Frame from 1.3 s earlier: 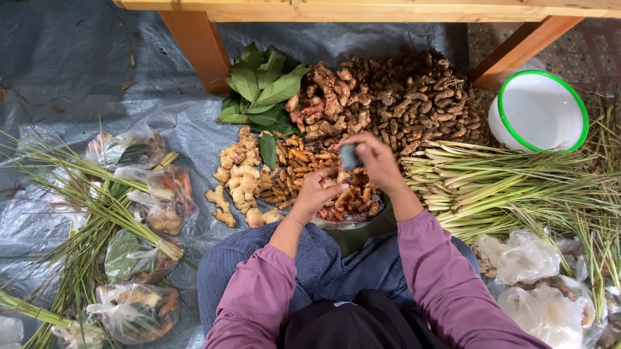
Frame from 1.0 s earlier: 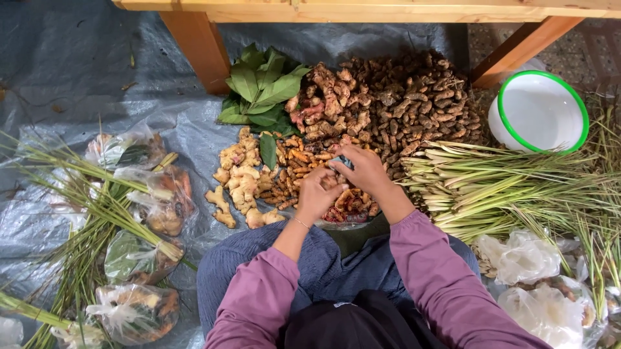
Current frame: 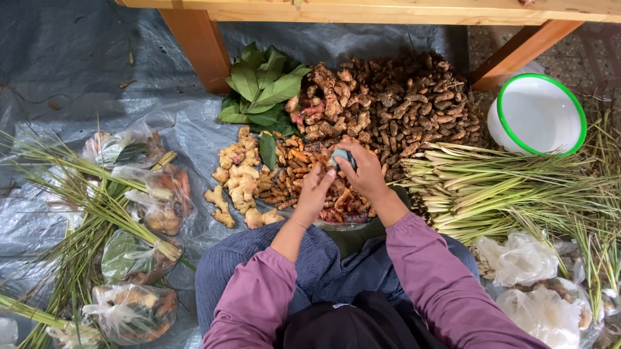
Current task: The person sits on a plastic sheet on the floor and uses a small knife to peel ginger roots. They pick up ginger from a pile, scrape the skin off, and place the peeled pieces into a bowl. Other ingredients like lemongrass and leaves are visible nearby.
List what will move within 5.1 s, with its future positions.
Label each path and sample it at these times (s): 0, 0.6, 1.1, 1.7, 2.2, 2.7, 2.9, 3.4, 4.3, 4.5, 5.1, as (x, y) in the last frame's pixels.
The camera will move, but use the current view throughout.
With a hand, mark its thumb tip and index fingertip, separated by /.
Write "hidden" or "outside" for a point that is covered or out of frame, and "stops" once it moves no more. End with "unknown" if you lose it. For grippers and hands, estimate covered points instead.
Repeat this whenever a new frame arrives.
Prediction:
blue-gray scrubbing cloth: (341, 159) (356, 158) (340, 167) (356, 172) (337, 166) (342, 166) (348, 160) (348, 166) (365, 154) (355, 153) (356, 161)
brown knobby ginger root: (328, 172) (344, 175) (325, 162) (335, 162) (328, 187) (332, 185) (333, 179) (327, 181) (341, 175) (339, 173) (339, 167)
left hand: (330, 174)/(329, 164) (331, 174)/(342, 157) (324, 164)/(323, 158) (336, 176)/(328, 152) (325, 170)/(333, 182) (349, 200)/(334, 174) (347, 183)/(332, 170) (331, 175)/(327, 168) (335, 183)/(343, 169) (331, 180)/(343, 168) (334, 177)/(327, 158)
right hand: (337, 155)/(336, 144) (343, 155)/(342, 164) (333, 157)/(335, 153) (348, 156)/(343, 162) (331, 164)/(327, 156) (331, 161)/(337, 156) (337, 152)/(341, 150) (333, 162)/(338, 152) (357, 137)/(360, 145) (344, 146)/(347, 142) (357, 145)/(350, 142)

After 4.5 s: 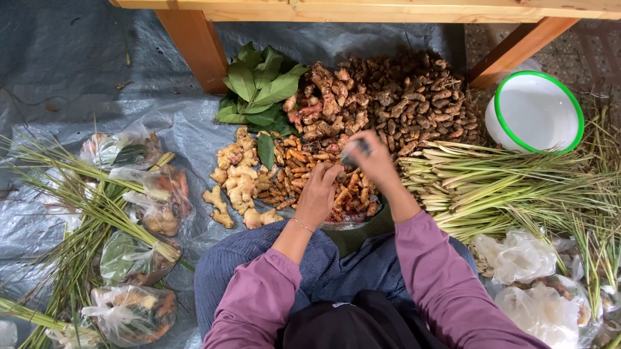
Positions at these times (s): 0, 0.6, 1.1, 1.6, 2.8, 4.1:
blue-gray scrubbing cloth: (354, 152) (355, 161) (336, 150) (332, 160) (357, 146) (334, 161)
brown knobby ginger root: (339, 173) (339, 166) (320, 170) (310, 165) (319, 167) (327, 182)
left hand: (331, 179)/(342, 167) (333, 177)/(326, 157) (321, 167)/(321, 161) (310, 166)/(298, 160) (320, 166)/(309, 152) (327, 172)/(335, 172)
right hand: (343, 146)/(346, 141) (356, 144)/(349, 141) (328, 155)/(341, 142) (329, 165)/(328, 157) (355, 138)/(348, 135) (328, 163)/(326, 152)

